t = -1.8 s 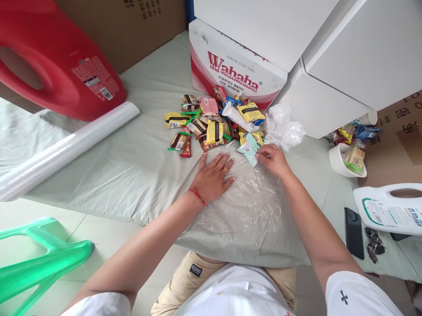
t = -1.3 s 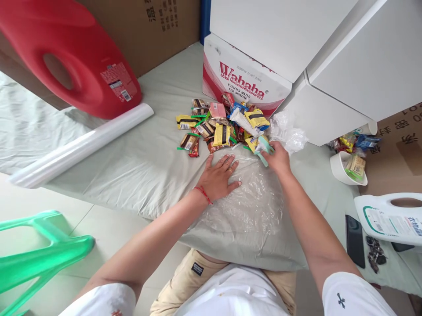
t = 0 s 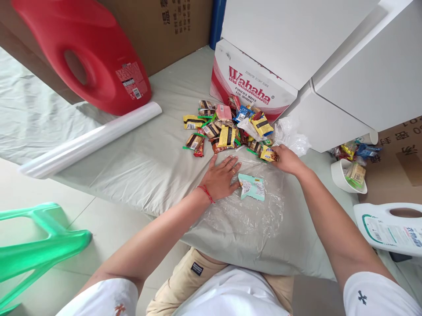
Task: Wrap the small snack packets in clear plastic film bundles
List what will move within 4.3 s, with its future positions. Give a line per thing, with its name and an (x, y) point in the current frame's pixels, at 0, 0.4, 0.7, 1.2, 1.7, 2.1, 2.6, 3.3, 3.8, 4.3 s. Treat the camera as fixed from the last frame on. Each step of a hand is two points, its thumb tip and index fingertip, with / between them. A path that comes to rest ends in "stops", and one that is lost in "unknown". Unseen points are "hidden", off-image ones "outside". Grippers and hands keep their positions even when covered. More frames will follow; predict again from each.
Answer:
mint green snack packet: (251, 187) (251, 187) (251, 187) (251, 187) (251, 187) (261, 213) (256, 211) (261, 207) stops
yellow snack packet: (268, 154) (249, 187) (244, 185) (249, 186) (249, 186) (244, 190) (244, 190) (251, 188) (251, 193) (251, 192)
clear plastic film sheet: (247, 206) (247, 206) (247, 206) (246, 202) (251, 203) (246, 216) (248, 221) (252, 226) (254, 219) (258, 223)
left hand: (241, 182)/(242, 165) (239, 181)/(242, 165) (233, 179)/(240, 163) (230, 168)/(230, 152) (225, 164)/(225, 163) (206, 181)/(215, 181) (239, 194)/(243, 182) (255, 197)/(262, 196) (243, 202)/(254, 199) (245, 203)/(254, 200)
right hand: (274, 163)/(269, 150) (254, 198)/(247, 178) (247, 194)/(241, 183) (256, 171)/(257, 157) (261, 175)/(261, 175) (257, 201)/(245, 201) (256, 202)/(247, 207) (259, 203)/(251, 207) (272, 226)/(265, 221) (272, 219)/(265, 219)

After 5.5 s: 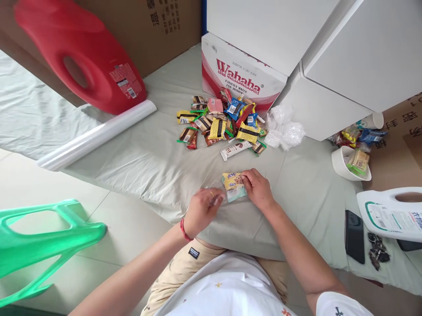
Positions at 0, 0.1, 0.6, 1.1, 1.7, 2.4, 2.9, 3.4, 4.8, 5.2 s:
mint green snack packet: (236, 193) (236, 192) (234, 191) (235, 192) (226, 191) (227, 192) (237, 193) (247, 194) (240, 183) (244, 188)
yellow snack packet: (233, 181) (233, 181) (232, 179) (235, 180) (227, 178) (228, 178) (233, 178) (238, 179) (237, 178) (243, 180)
clear plastic film sheet: (229, 189) (226, 186) (224, 183) (230, 184) (228, 184) (227, 184) (242, 180) (247, 185) (237, 181) (243, 184)
left hand: (221, 195)/(224, 196) (213, 182)/(213, 191) (205, 175)/(207, 171) (204, 175)/(201, 179) (210, 174)/(201, 172) (217, 177)/(204, 182) (237, 178)/(243, 183) (243, 196)/(248, 182) (219, 187)/(227, 183) (238, 181)/(247, 175)
right hand: (243, 176)/(240, 178) (243, 176)/(239, 178) (242, 177)/(239, 179) (259, 173)/(256, 173) (231, 184)/(222, 179) (230, 184)/(227, 176) (234, 186)/(239, 163) (258, 181)/(261, 178) (228, 196)/(225, 181) (224, 212)/(222, 200)

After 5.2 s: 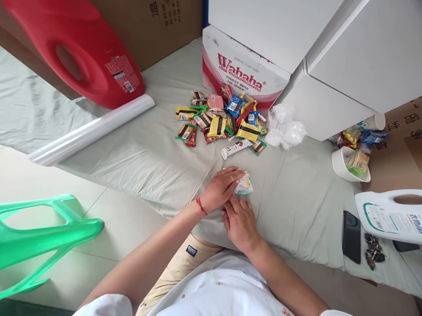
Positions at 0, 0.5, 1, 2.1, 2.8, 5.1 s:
mint green snack packet: (243, 188) (237, 185) (230, 181) (243, 212) (365, 160) hidden
yellow snack packet: (243, 180) (241, 174) (228, 177) (245, 198) hidden hidden
clear plastic film sheet: (243, 183) (240, 176) (230, 179) (243, 208) (365, 161) hidden
left hand: (238, 181)/(247, 174) (234, 190)/(238, 170) (219, 193)/(230, 168) (240, 199)/(243, 192) (205, 193)/(207, 192) (255, 169)/(264, 155)
right hand: (223, 212)/(221, 199) (240, 198)/(234, 181) (238, 184)/(227, 173) (246, 199)/(246, 201) (380, 165)/(379, 170) (264, 171)/(264, 165)

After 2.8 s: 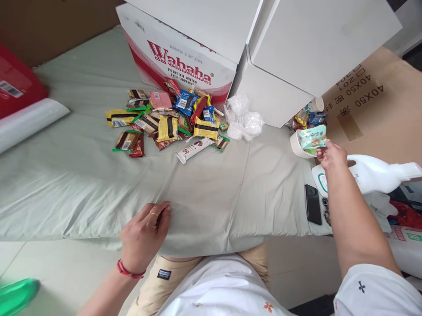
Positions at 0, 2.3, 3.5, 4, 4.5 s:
clear plastic film sheet: hidden (225, 162) (243, 167) (239, 167) (235, 166)
left hand: (165, 208)/(168, 206) (219, 167)/(225, 151) unknown
right hand: (323, 141)/(322, 145) (229, 167)/(228, 161) (256, 164)/(245, 166) unknown

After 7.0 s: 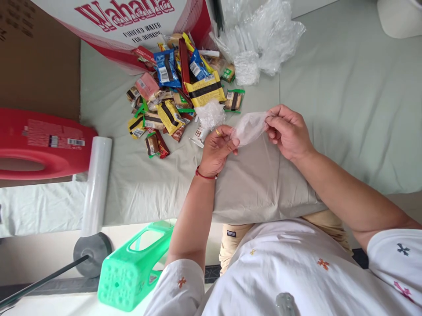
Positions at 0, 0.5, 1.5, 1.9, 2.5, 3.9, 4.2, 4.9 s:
clear plastic film sheet: (251, 128) (251, 124) (255, 105) (245, 128) (248, 141) (248, 143) (245, 142) (248, 129)
small folded plastic film piece: (210, 115) (210, 115) (210, 115) (210, 115) (281, 77) (268, 18) (275, 2) (275, 2)
left hand: (238, 139)/(234, 135) (225, 128)/(221, 135) (215, 124)/(219, 138) (237, 132)/(234, 130) (232, 132)/(230, 136) (236, 133)/(236, 135) (231, 132)/(231, 132) (227, 130)/(208, 125)
right hand: (262, 117)/(270, 122) (275, 104)/(275, 108) (262, 131)/(263, 132) (244, 153)/(237, 150) (277, 90)/(293, 61) (250, 8)/(256, 4) outside (264, 104)/(268, 118)

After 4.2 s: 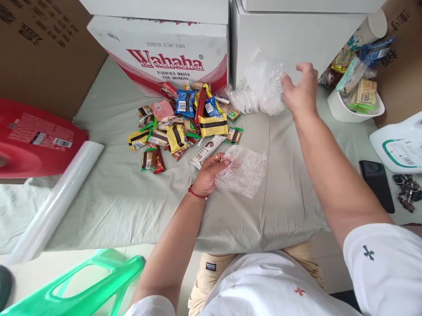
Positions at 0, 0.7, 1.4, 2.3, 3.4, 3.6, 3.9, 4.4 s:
clear plastic film sheet: (242, 171) (247, 162) (236, 163) (250, 177) (248, 173) (247, 173) (251, 174) (250, 179)
small folded plastic film piece: (270, 92) (270, 92) (270, 92) (317, 108) hidden hidden hidden hidden
left hand: (232, 162)/(231, 161) (229, 159)/(213, 153) (208, 152)/(215, 162) (214, 148)/(213, 160) (207, 145)/(212, 158) (204, 145)/(210, 158) (212, 147)/(212, 160) (199, 154)/(194, 156)
right hand: (277, 71)/(278, 66) (262, 148)/(262, 157) (256, 155)/(254, 155) (312, 114)/(323, 99) unknown

